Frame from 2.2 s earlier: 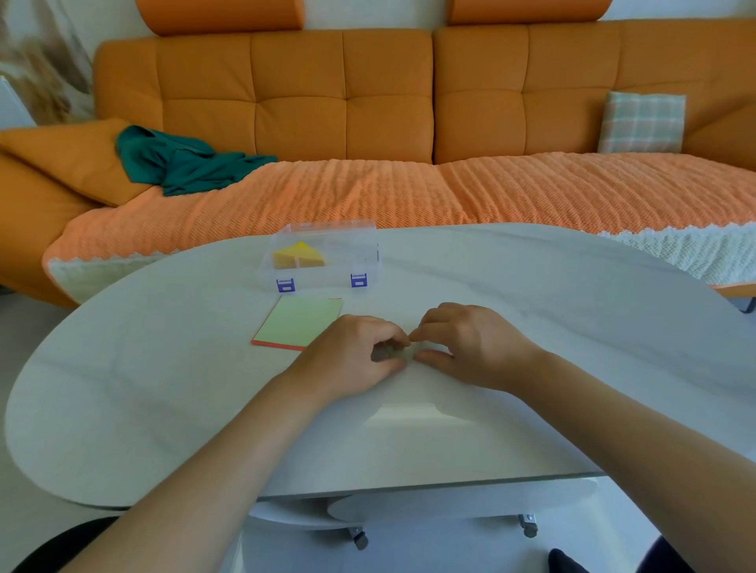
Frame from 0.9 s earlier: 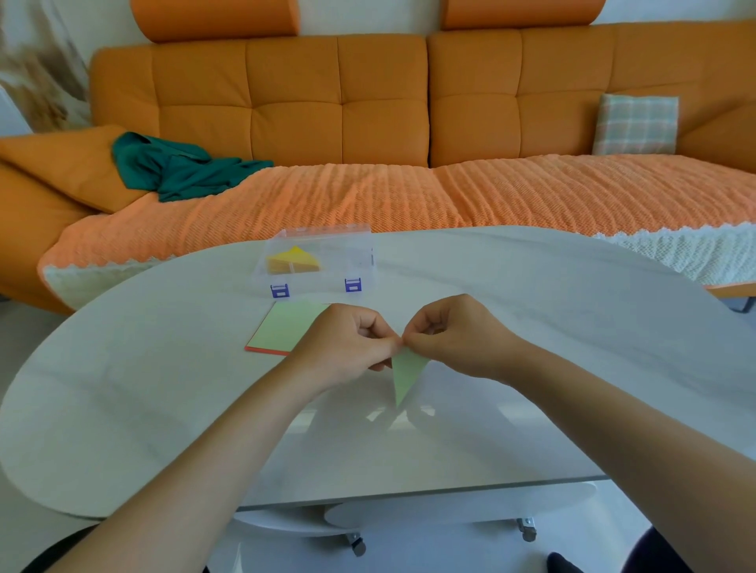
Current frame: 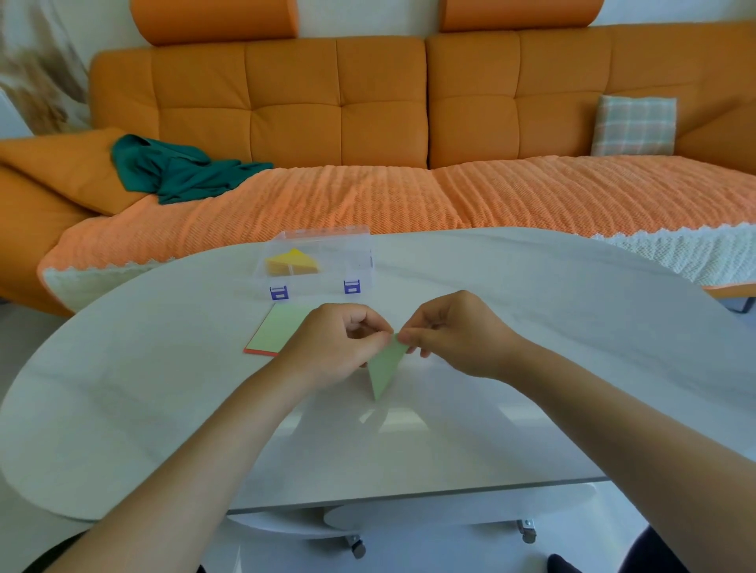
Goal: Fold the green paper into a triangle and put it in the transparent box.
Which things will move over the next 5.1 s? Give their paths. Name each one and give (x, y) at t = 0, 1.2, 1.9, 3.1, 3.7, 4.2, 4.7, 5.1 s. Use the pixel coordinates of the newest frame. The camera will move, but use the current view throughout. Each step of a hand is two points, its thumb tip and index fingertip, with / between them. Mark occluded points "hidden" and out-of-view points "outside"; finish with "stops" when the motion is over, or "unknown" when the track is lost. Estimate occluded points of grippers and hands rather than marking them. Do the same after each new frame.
light green paper sheet: (384, 363) (395, 352) (414, 333) (382, 346) (316, 261) (296, 244) (307, 252) (297, 253)
left hand: (387, 335)/(389, 339) (394, 327)/(396, 336) (384, 332)/(389, 345) (377, 325)/(375, 337) (286, 260)/(288, 269) (269, 282)/(259, 264) (273, 280)/(263, 259) (275, 279)/(269, 261)
right hand: (400, 333)/(404, 344) (402, 322)/(396, 330) (416, 299)/(413, 316) (395, 331)/(397, 337) (332, 262)/(333, 261) (310, 239)/(315, 244) (324, 248)/(326, 249) (314, 248)/(313, 251)

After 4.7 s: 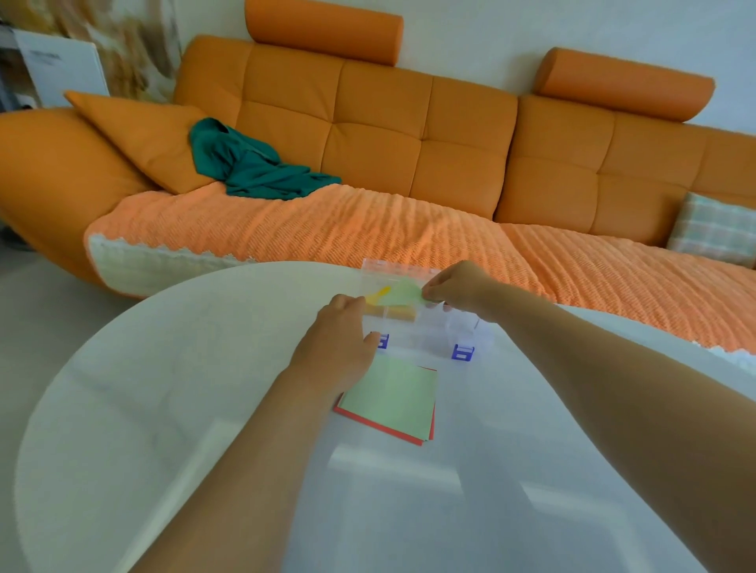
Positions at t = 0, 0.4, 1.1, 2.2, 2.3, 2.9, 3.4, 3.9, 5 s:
light green paper sheet: (391, 397) (391, 397) (391, 397) (397, 381) (397, 387) (514, 433) (550, 455) (543, 457) (546, 435)
left hand: (376, 326)/(363, 295) (379, 325)/(370, 299) (374, 325)/(366, 300) (382, 382)/(383, 372) (384, 383)/(383, 365) (487, 449)/(499, 449) (544, 480)/(529, 468) (548, 488)/(536, 475) (529, 416)/(529, 409)
right hand: (425, 296)/(425, 297) (416, 293)/(412, 296) (420, 282)/(394, 276) (427, 385)/(400, 352) (434, 382)/(403, 370) (555, 475)/(520, 459) (538, 424)/(524, 404) (526, 432)/(521, 417) (543, 417)/(536, 417)

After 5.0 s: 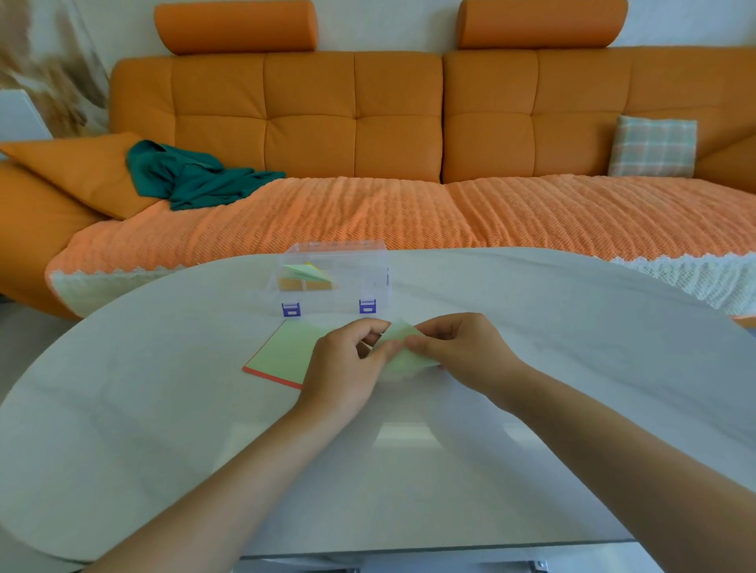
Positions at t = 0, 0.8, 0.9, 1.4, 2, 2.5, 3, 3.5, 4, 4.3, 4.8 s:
light green paper sheet: (403, 352) (401, 352) (400, 352) (401, 353) (407, 374) (418, 377) (424, 382) (422, 383) (418, 377) (420, 380) (406, 384)
left hand: (399, 342)/(398, 336) (391, 335)/(391, 312) (391, 335)/(391, 313) (392, 332)/(398, 313) (396, 342)/(400, 324) (413, 378)/(424, 377) (411, 390)/(419, 386) (412, 415)/(422, 404) (432, 435)/(427, 409) (422, 422)/(424, 404) (371, 408)/(362, 417)
right hand: (410, 340)/(406, 341) (415, 333)/(393, 328) (415, 332)/(393, 328) (413, 331)/(395, 339) (419, 351)/(430, 374) (426, 350)/(423, 367) (430, 353)/(422, 371) (433, 360)/(423, 370) (440, 412)/(428, 412) (442, 413)/(438, 420) (439, 411)/(441, 426)

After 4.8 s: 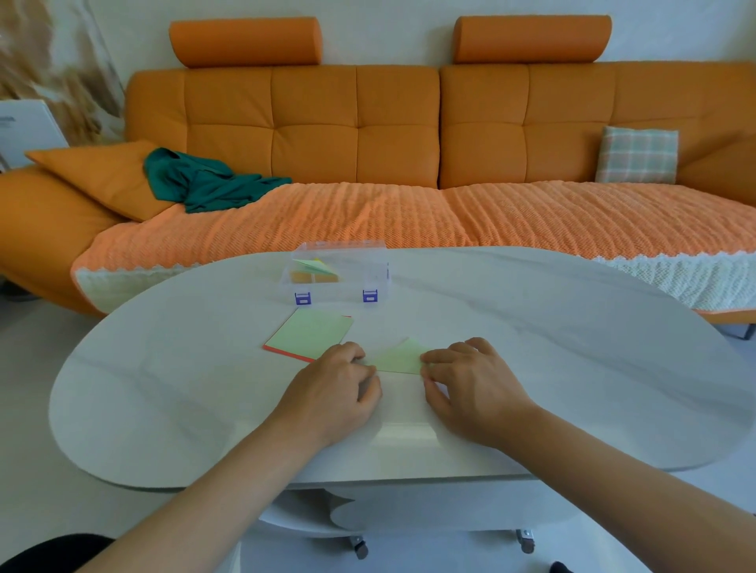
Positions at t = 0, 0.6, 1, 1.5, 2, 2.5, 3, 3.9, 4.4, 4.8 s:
light green paper sheet: (403, 358) (403, 350) (400, 345) (419, 349) (413, 336) (407, 344) (410, 349) (405, 342) (395, 346) (389, 347)
left hand: (373, 374)/(366, 386) (388, 361)/(392, 334) (413, 380)/(408, 359) (416, 379)/(414, 356) (408, 358)/(411, 338) (396, 351)/(405, 340) (405, 364)/(405, 341) (387, 327)/(389, 330) (391, 326)/(392, 336) (381, 327)/(382, 337)
right hand: (430, 377)/(432, 392) (427, 367)/(423, 375) (424, 368)/(412, 366) (460, 370)/(451, 371) (423, 356)/(412, 340) (416, 348)/(407, 327) (423, 334)/(414, 321) (417, 310)/(417, 318) (406, 324)/(403, 330) (415, 329)/(414, 333)

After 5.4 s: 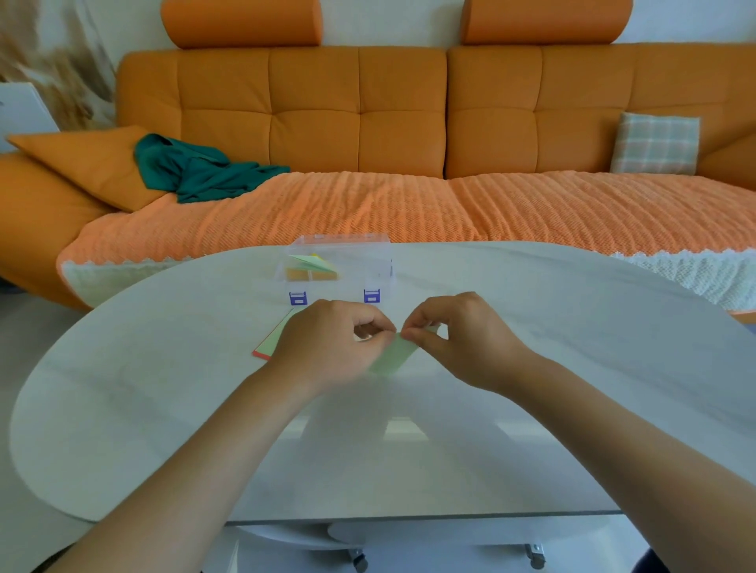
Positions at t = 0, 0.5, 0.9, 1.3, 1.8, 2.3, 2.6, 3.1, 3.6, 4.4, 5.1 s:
light green paper sheet: (393, 352) (398, 329) (405, 354) (396, 339) (390, 316) (400, 331) (406, 336) (413, 345) (409, 376) (408, 378) (420, 371)
left hand: (387, 329)/(393, 334) (361, 335)/(355, 345) (370, 320)/(375, 321) (383, 326)/(386, 335) (394, 330)/(389, 313) (389, 323)/(396, 327) (394, 323)/(399, 330) (392, 328)/(396, 321) (395, 357)/(396, 360) (386, 365)/(403, 369) (417, 410)/(427, 386)
right hand: (405, 332)/(406, 336) (430, 308)/(425, 312) (429, 326)/(426, 324) (430, 317)/(413, 283) (403, 330)/(400, 332) (404, 333)/(417, 316) (414, 324)/(414, 331) (415, 331)/(419, 336) (407, 361)/(416, 365) (437, 383)/(417, 387) (459, 385)/(420, 384)

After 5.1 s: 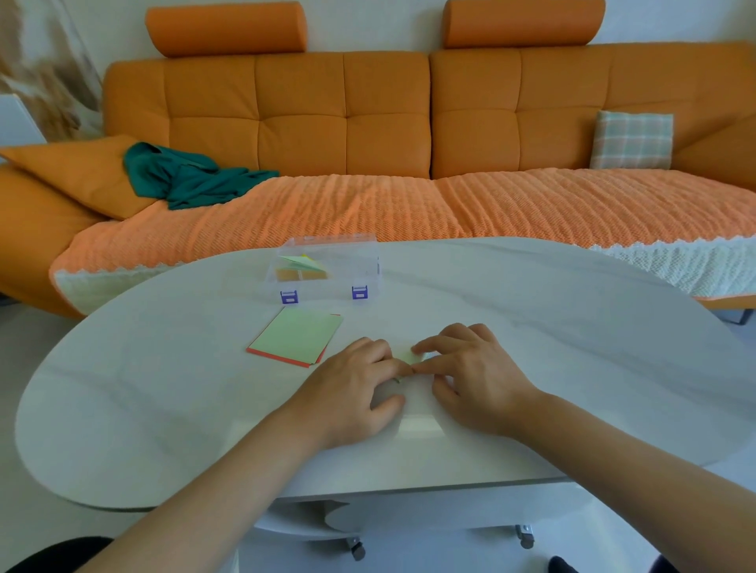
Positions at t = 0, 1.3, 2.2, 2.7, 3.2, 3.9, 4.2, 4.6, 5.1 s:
light green paper sheet: (405, 360) (410, 358) (407, 364) (411, 350) (404, 350) (390, 362) (380, 351) (369, 344) (379, 335)
left hand: (402, 395)/(412, 373) (417, 391)/(425, 359) (399, 410)/(406, 385) (413, 383)/(420, 366) (387, 357)/(393, 359) (389, 336)/(388, 344) (377, 329)/(379, 338) (358, 325)/(361, 334) (349, 326)/(356, 337)
right hand: (441, 371)/(406, 373) (436, 346)/(431, 348) (418, 356)/(426, 354) (439, 344)/(439, 345) (422, 349)/(413, 341) (398, 333)/(398, 342) (401, 327)/(399, 335) (400, 314)/(395, 320) (399, 316)/(400, 325)

